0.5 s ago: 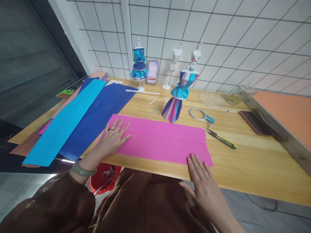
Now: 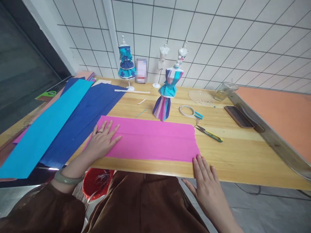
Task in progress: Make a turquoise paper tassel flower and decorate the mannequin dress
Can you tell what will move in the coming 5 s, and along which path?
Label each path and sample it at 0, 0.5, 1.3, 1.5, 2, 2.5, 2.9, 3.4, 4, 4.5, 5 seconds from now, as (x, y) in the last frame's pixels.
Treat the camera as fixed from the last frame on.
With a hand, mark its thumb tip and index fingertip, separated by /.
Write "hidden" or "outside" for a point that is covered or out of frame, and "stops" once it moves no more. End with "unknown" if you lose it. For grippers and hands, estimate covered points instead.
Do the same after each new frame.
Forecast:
left hand: (119, 138)/(119, 125) (119, 139)/(119, 125) (119, 139)/(119, 125) (118, 138)/(119, 125) (117, 138)/(118, 125) (124, 137)/(123, 125) (166, 174)/(171, 156) (163, 172)/(167, 158) (168, 180)/(174, 158) (168, 184)/(173, 159) (169, 185)/(173, 161)
right hand: (184, 180)/(195, 159) (158, 145)/(162, 130) (170, 159)/(168, 141) (179, 167)/(176, 146) unknown

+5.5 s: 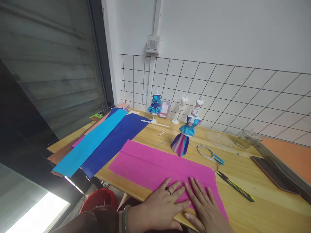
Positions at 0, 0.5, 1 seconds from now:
left hand: (187, 231)/(192, 202) outside/(191, 202) (154, 217)/(159, 183)

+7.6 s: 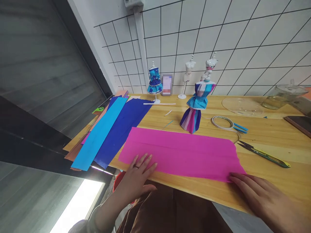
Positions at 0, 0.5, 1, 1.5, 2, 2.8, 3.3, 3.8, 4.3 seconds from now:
pink crepe paper sheet: (179, 154) (179, 154) (179, 151) (182, 148) (180, 148) (178, 149) stops
left hand: (155, 189)/(157, 164) (150, 186)/(154, 164) (150, 177)/(152, 160) (138, 153)/(140, 153) (135, 150)/(135, 151) (131, 150)/(130, 141) (129, 150)/(126, 137) (126, 149)/(125, 138) (126, 149)/(126, 139)
right hand: (249, 193)/(230, 180) (251, 198)/(238, 184) (247, 189)/(241, 180) (243, 177)/(237, 171) (243, 174)/(237, 165) (241, 175)/(235, 164) unknown

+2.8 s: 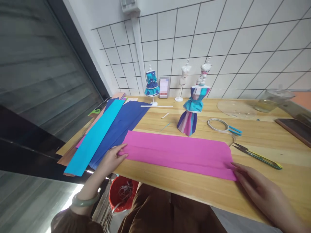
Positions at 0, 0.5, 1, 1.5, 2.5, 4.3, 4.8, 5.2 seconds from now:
left hand: (128, 154)/(127, 144) (125, 153)/(123, 140) (123, 153)/(122, 141) (123, 153)/(123, 143) (123, 153)/(123, 144) (119, 153)/(121, 144) (119, 154)/(125, 148) (171, 185)/(170, 160)

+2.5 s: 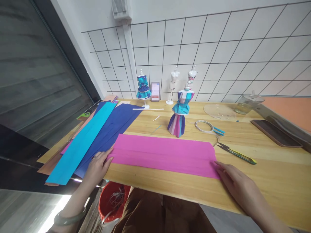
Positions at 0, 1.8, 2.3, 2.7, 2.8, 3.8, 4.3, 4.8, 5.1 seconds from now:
left hand: (113, 157)/(114, 148) (109, 157)/(111, 148) (109, 159)/(116, 152) (161, 186)/(160, 162) (172, 198)/(169, 167) stops

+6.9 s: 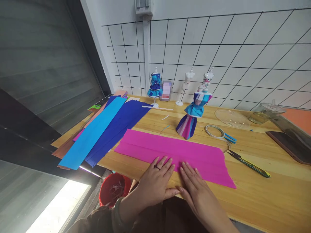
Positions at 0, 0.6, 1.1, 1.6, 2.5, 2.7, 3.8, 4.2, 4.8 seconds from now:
right hand: (180, 187)/(179, 168) (202, 197)/(204, 173) (216, 199)/(221, 176) (190, 197)/(190, 173) (211, 199)/(212, 176) (210, 193)/(211, 172) stops

